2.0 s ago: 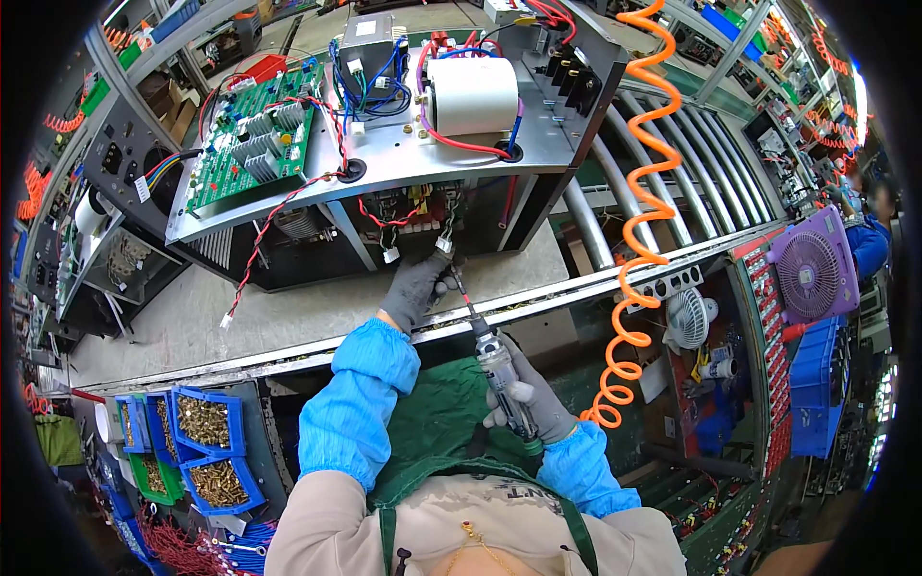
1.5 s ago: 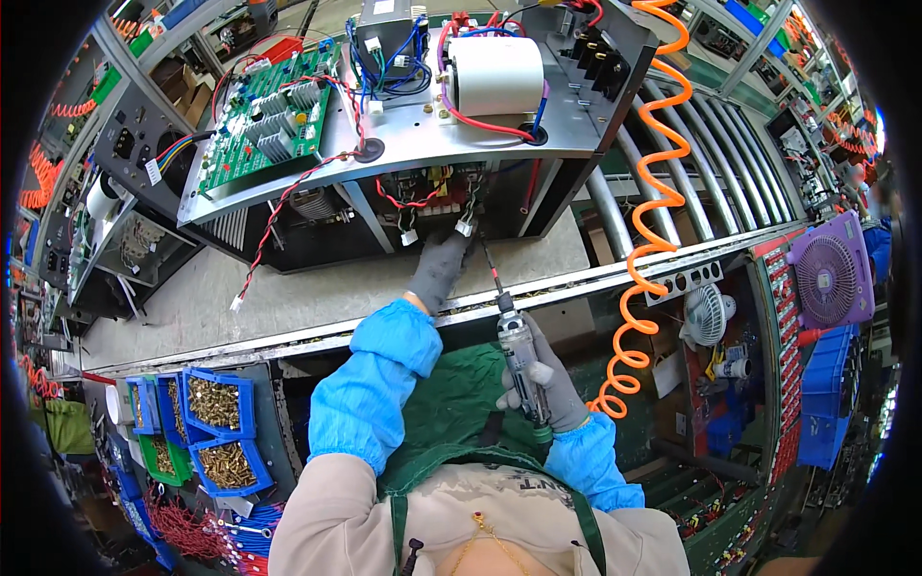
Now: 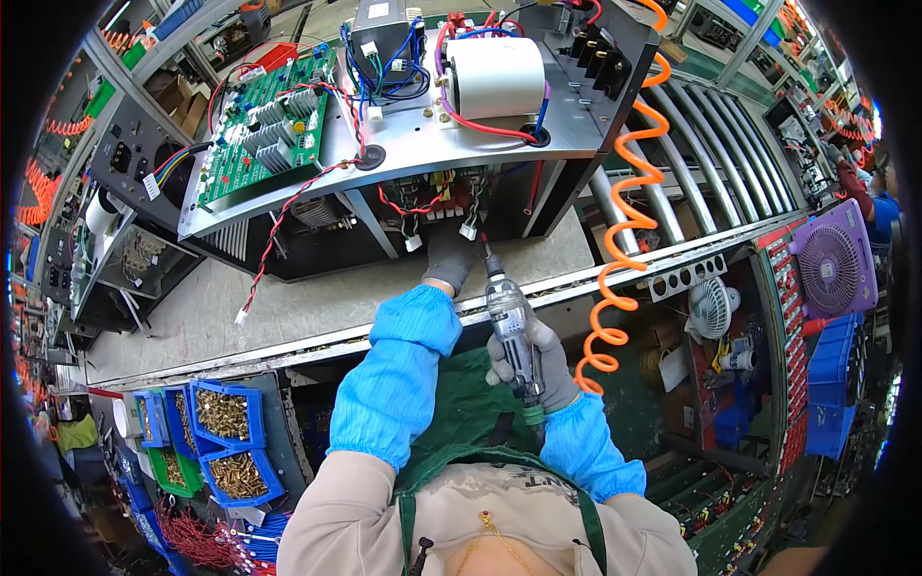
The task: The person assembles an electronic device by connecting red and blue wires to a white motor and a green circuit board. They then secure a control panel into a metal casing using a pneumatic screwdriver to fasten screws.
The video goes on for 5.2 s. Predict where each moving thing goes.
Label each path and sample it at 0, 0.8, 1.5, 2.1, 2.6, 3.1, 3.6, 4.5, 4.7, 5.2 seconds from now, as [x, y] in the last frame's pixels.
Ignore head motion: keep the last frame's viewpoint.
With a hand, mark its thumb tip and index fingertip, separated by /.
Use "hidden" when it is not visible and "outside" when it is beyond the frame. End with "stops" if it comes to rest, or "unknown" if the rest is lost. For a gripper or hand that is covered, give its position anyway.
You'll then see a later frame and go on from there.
pneumatic screwdriver: [513, 331] [500, 330] [517, 352] [526, 359] [528, 363] [529, 365] [545, 360] [545, 365] [535, 355] [516, 323]
left hand: [477, 226]/[469, 218] [475, 232]/[467, 231] [468, 248]/[470, 237] [467, 224]/[472, 229] [471, 222]/[476, 243] [478, 226]/[471, 252] [518, 211]/[500, 215] [516, 211]/[488, 210] [518, 216]/[493, 219] [499, 214]/[488, 207]
right hand: [530, 325]/[505, 294] [506, 324]/[502, 287] [522, 354]/[522, 306] [526, 365]/[532, 312] [538, 373]/[527, 322] [539, 371]/[529, 322] [552, 372]/[550, 323] [547, 380]/[551, 322] [537, 370]/[542, 314] [513, 338]/[522, 277]

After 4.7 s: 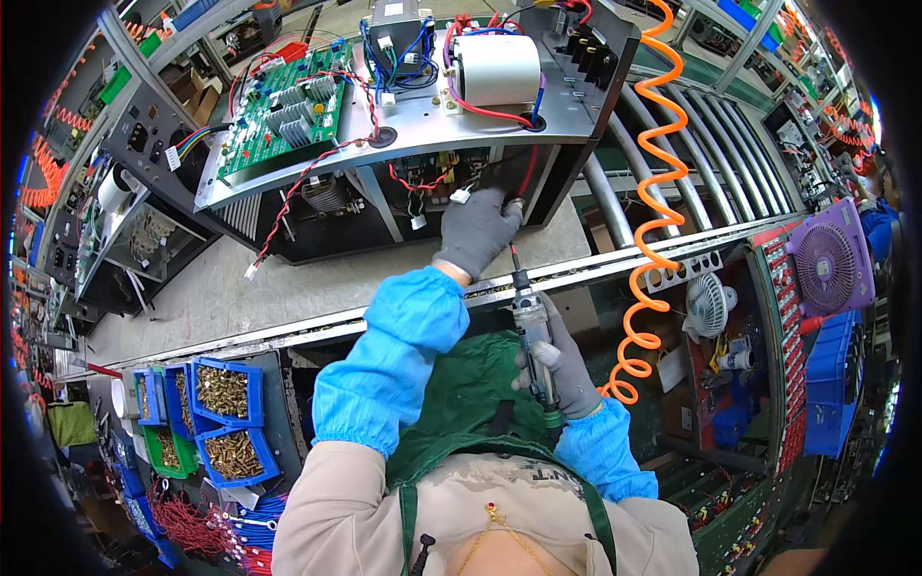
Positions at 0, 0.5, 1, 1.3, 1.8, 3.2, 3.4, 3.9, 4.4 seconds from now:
pneumatic screwdriver: [534, 337] [517, 305] [515, 305] [514, 306] [516, 297] [509, 303] [508, 307] [506, 304] [526, 338]
short red wire: [529, 170] [520, 164] [513, 163] [518, 158] [518, 162] [521, 143] [519, 141] [522, 149] [520, 157]
left hand: [520, 204]/[496, 207] [503, 201]/[493, 196] [506, 197]/[498, 204] [496, 181]/[493, 189] [501, 188]/[497, 196] [503, 176]/[501, 185] [504, 177]/[502, 186] [502, 183]/[499, 187] [478, 224]/[482, 216]
right hand: [536, 350]/[542, 299] [514, 318]/[523, 263] [521, 309]/[522, 263] [532, 306]/[515, 267] [519, 309]/[526, 262] [524, 303]/[519, 262] [511, 306]/[517, 262] [509, 309]/[516, 264] [529, 347]/[536, 299]

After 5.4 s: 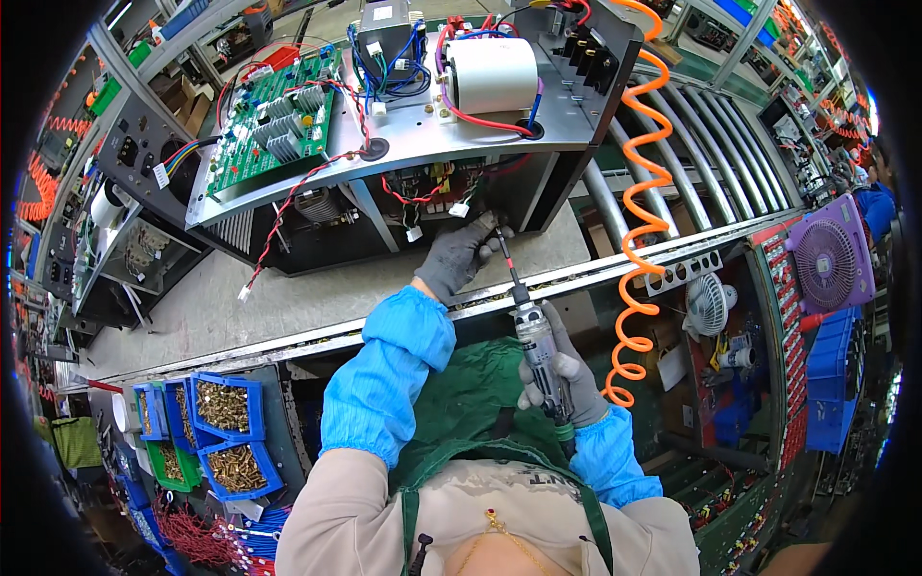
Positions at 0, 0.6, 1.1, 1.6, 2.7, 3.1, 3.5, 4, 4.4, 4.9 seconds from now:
pneumatic screwdriver: [537, 350] [572, 345] [562, 367] hidden [544, 356] [526, 318] [535, 310] [525, 322] [507, 326] [498, 323]
small brass screw: [497, 226] [547, 204] [526, 235] hidden hidden hidden hidden hidden hidden hidden
left hand: [489, 209]/[496, 224] [512, 195]/[502, 184] [517, 205]/[516, 224] [525, 206]/[500, 209] [524, 218]/[502, 221] [502, 225]/[492, 222] [499, 213]/[487, 217] [492, 211]/[495, 221] [480, 192]/[483, 193] [474, 190]/[485, 190]
right hand: [564, 358]/[546, 308] [593, 366]/[584, 306] [578, 387]/[572, 327] unknown

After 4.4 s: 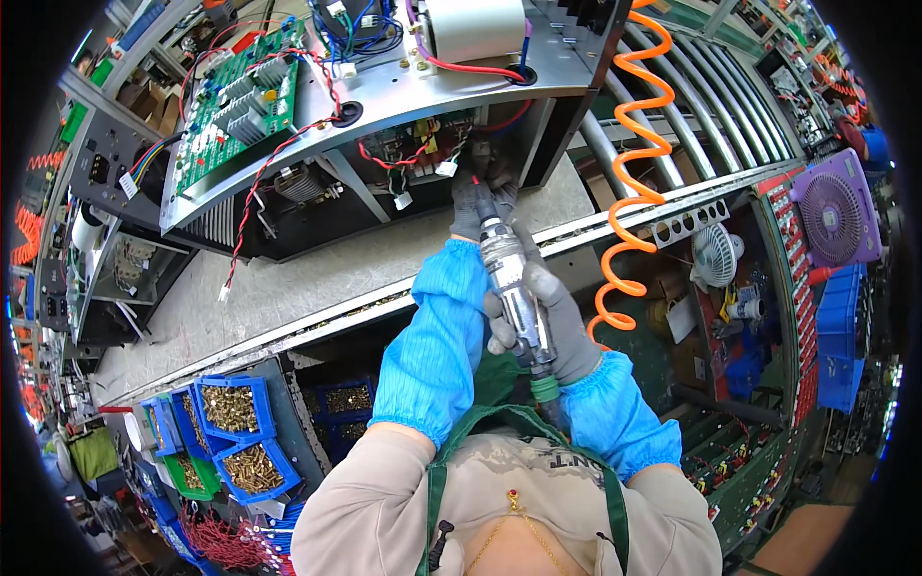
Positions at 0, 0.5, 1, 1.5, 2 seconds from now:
pneumatic screwdriver: [514, 291] [505, 289] [505, 291] [527, 271] [537, 279]
left hand: [473, 150]/[476, 151] [466, 148]/[478, 147] [467, 154]/[478, 159] [517, 271]/[523, 254] [180, 450]/[179, 446]
right hand: [540, 264]/[511, 237] [514, 268]/[506, 226] [517, 262]/[504, 227] [550, 235]/[513, 249] [544, 271]/[518, 253]

